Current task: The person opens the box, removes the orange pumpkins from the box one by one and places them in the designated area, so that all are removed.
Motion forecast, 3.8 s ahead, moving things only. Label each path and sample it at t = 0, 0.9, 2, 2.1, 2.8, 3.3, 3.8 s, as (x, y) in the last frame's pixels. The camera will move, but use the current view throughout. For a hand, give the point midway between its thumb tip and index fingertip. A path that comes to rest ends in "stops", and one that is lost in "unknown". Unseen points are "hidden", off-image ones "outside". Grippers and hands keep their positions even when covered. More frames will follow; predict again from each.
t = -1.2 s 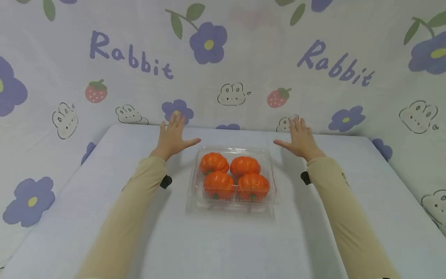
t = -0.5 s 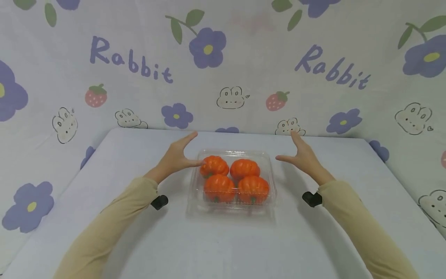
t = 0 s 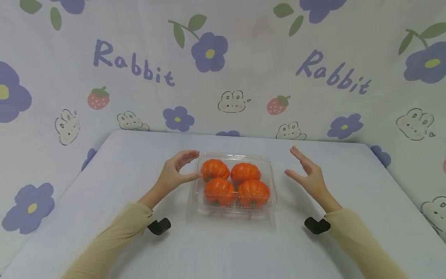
left hand: (208, 163) (210, 185) stops
right hand: (289, 159) (281, 177) (273, 190) stops

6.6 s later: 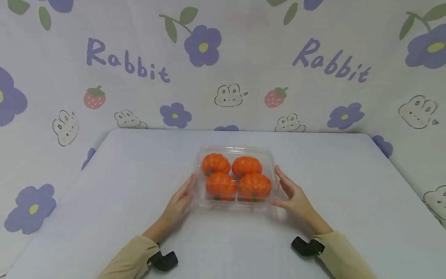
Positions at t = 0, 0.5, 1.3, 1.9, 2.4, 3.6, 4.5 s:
right hand: (274, 181) (278, 172) (277, 148) (276, 139) (273, 138) (270, 145) (277, 144)

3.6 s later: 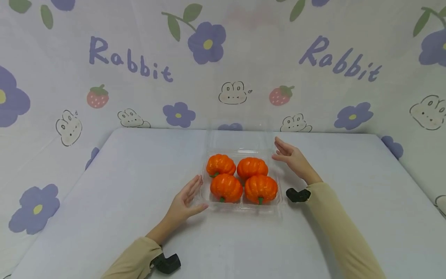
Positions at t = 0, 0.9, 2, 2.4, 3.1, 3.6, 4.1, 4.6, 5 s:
right hand: (275, 146) (282, 145) (276, 161) (270, 173) (267, 185) stops

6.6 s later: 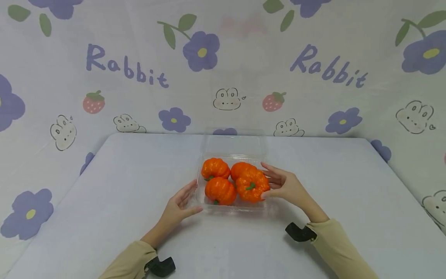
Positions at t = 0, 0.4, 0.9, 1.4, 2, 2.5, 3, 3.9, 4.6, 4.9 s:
small orange pumpkin: (252, 186) (253, 184) (256, 185) (255, 190) (260, 182) (266, 174) (274, 168) (291, 167) (291, 170) (290, 172)
right hand: (263, 176) (262, 175) (262, 176) (262, 179) (267, 175) (274, 166) (282, 160) (295, 162) (296, 167) (295, 168)

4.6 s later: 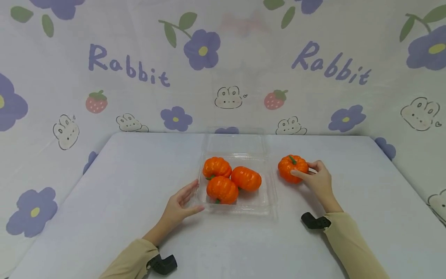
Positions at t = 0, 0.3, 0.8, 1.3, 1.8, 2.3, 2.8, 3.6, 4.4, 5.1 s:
right hand: (298, 166) (298, 166) (298, 165) (300, 161) (304, 154) (297, 152) (279, 159) (261, 170) (249, 177) (253, 176)

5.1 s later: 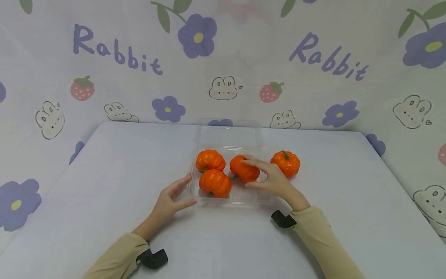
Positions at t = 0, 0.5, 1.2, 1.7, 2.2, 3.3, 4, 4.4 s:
small orange pumpkin: (245, 168) (246, 166) (247, 166) (249, 166) (248, 166) (251, 164) (257, 162) (265, 159)
right hand: (247, 171) (250, 167) (252, 167) (254, 167) (253, 165) (259, 160) (263, 158) (271, 156)

